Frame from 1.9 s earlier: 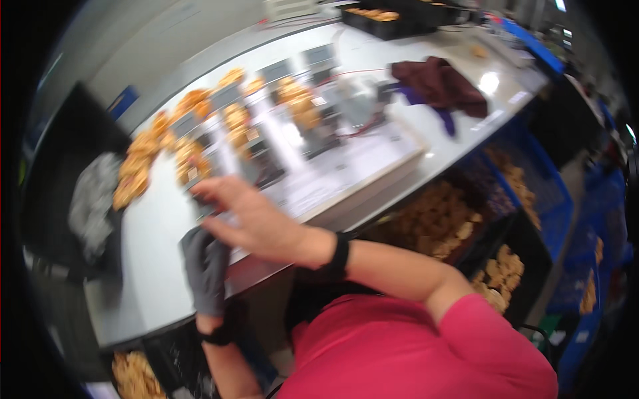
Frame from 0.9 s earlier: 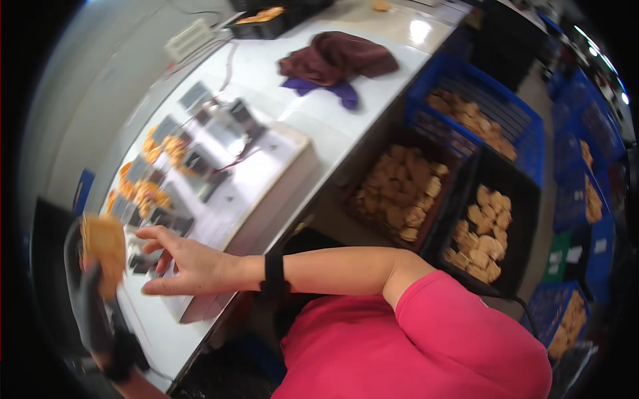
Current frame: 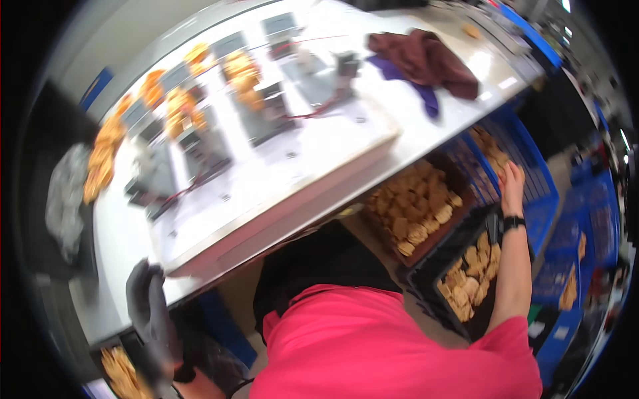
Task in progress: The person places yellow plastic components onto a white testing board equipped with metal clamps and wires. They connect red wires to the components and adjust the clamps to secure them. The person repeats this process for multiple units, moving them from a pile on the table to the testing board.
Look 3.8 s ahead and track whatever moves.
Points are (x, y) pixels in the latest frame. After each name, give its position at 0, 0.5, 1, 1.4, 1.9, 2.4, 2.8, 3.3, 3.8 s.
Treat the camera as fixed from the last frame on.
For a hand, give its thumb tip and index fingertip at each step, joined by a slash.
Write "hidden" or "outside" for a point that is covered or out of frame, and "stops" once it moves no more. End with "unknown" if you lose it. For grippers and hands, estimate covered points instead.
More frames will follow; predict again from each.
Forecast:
left hand: (151, 281)/(143, 261) (161, 270)/(155, 257) (172, 286)/(161, 271) (173, 270)/(168, 261) (178, 272)/(170, 259) (175, 278)/(166, 265) stops
right hand: (506, 164)/(506, 161) (312, 205)/(300, 193) (234, 215)/(231, 204) (229, 215)/(229, 200) (233, 218)/(227, 199) (243, 214)/(234, 200) (247, 215)/(236, 201) stops

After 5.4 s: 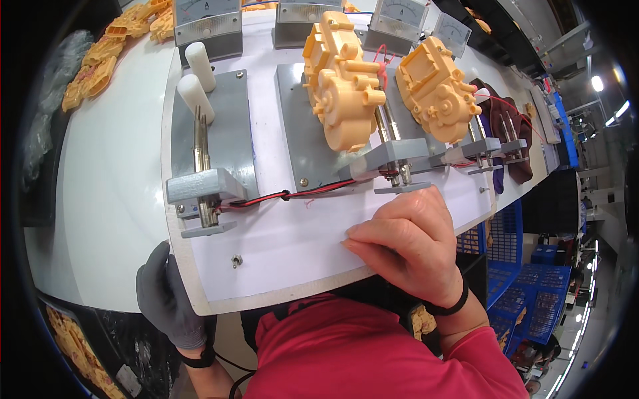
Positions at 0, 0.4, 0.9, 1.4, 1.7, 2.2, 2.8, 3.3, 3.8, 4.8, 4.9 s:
left hand: (171, 263)/(163, 246) (173, 263)/(165, 243) (183, 256)/(176, 240) (186, 253)/(177, 241) (182, 254)/(174, 239) (181, 254)/(174, 238) (182, 248)/(173, 238) (181, 248)/(173, 238) (178, 251)/(171, 238) (180, 260)/(155, 238) (180, 261)/(156, 239)
right hand: (352, 242)/(359, 232) (356, 240)/(363, 232) (374, 233)/(382, 223) (388, 223)/(388, 213) (387, 224)/(386, 210) (387, 216)/(385, 212) (385, 211)/(385, 208) (376, 222)/(383, 211) (373, 224)/(377, 212) (364, 237)/(366, 213) (359, 241)/(361, 216)

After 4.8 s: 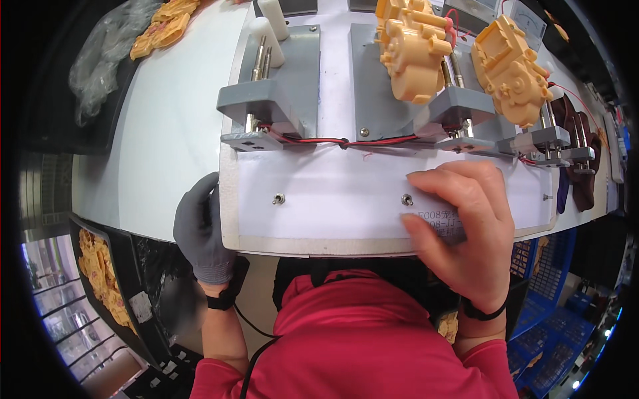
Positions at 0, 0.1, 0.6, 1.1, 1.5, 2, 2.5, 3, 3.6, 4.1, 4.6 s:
yellow plastic gearbox: (412, 48) (412, 48) (412, 48) (412, 48) (412, 48) (412, 48) (412, 48) (412, 48) (412, 48) (390, 32) (393, 5)
left hand: (229, 201)/(209, 176) (228, 201)/(209, 177) (215, 196)/(213, 179) (222, 197)/(218, 179) (229, 193)/(224, 179) (229, 192)/(224, 178) (222, 194)/(219, 180) (221, 189)/(219, 176) (150, 169)/(143, 116) (356, 62)/(443, 2) (366, 1)/outside
right hand: (417, 211)/(423, 182) (411, 215)/(418, 185) (413, 205)/(419, 197) (418, 202)/(427, 194) (428, 208)/(436, 193) (423, 212)/(430, 194) (406, 208)/(416, 202) (420, 203)/(458, 163) (434, 185)/(483, 106) (412, 179)/(447, 97) (404, 182)/(433, 122)

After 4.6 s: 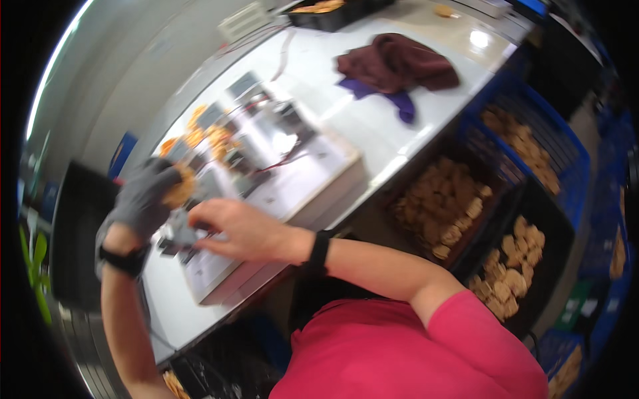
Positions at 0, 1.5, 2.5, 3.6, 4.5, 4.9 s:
left hand: (170, 196)/(175, 178) (195, 306)/(188, 297) (215, 316)/(205, 308) (215, 311)/(201, 302) (213, 311)/(201, 303) (210, 308)/(200, 299)
right hand: (204, 240)/(196, 217) (342, 178)/(332, 167) (303, 212)/(290, 199) (300, 210)/(288, 199) (298, 209)/(285, 199) (304, 203)/(292, 196)

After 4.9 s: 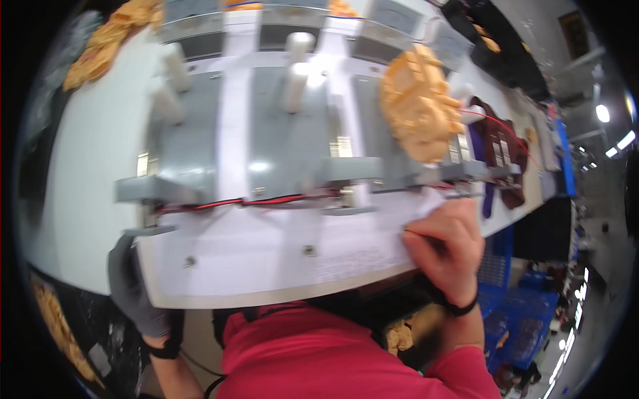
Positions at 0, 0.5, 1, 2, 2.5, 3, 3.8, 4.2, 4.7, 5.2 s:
yellow plastic gearbox: (420, 104) (420, 104) (420, 104) (420, 104) (420, 104) (420, 104) (420, 104) (420, 104) (402, 109) (405, 105)
left hand: (145, 258)/(132, 233) (149, 246)/(142, 231) (149, 245)/(144, 229) (150, 245)/(144, 231) (141, 249)/(135, 231) (140, 249)/(130, 230) (101, 237)/(71, 131) (325, 108)/(425, 24) (380, 122)/(418, 99) (398, 97)/(435, 92)
right hand: (404, 234)/(415, 227) (445, 221)/(443, 215) (444, 215)/(441, 212) (438, 217)/(437, 211) (411, 233)/(420, 224) (404, 233)/(414, 229) (440, 206)/(473, 172) (433, 213)/(472, 168) (421, 207)/(447, 161) (426, 206)/(442, 176)

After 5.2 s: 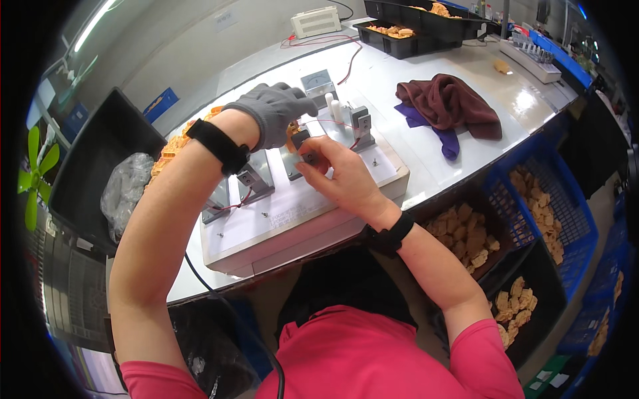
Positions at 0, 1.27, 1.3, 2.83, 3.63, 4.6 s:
yellow plastic gearbox: (294, 135) (294, 195) (287, 220) hidden hidden hidden
bunch of yellow plastic gearboxes: (212, 128) (212, 128) (212, 128) (212, 128) (212, 128) (192, 186)
left hand: (281, 135)/(305, 117) (261, 209)/(285, 166) (264, 233)/(292, 198) (174, 208)/(164, 195) (143, 206)/(150, 195) (157, 198)/(162, 195)
right hand: (300, 168)/(304, 151) (297, 220)/(315, 157) (293, 244)/(308, 177) (355, 228)/(353, 223) (241, 78)/(246, 69) (164, 165)/(173, 158)

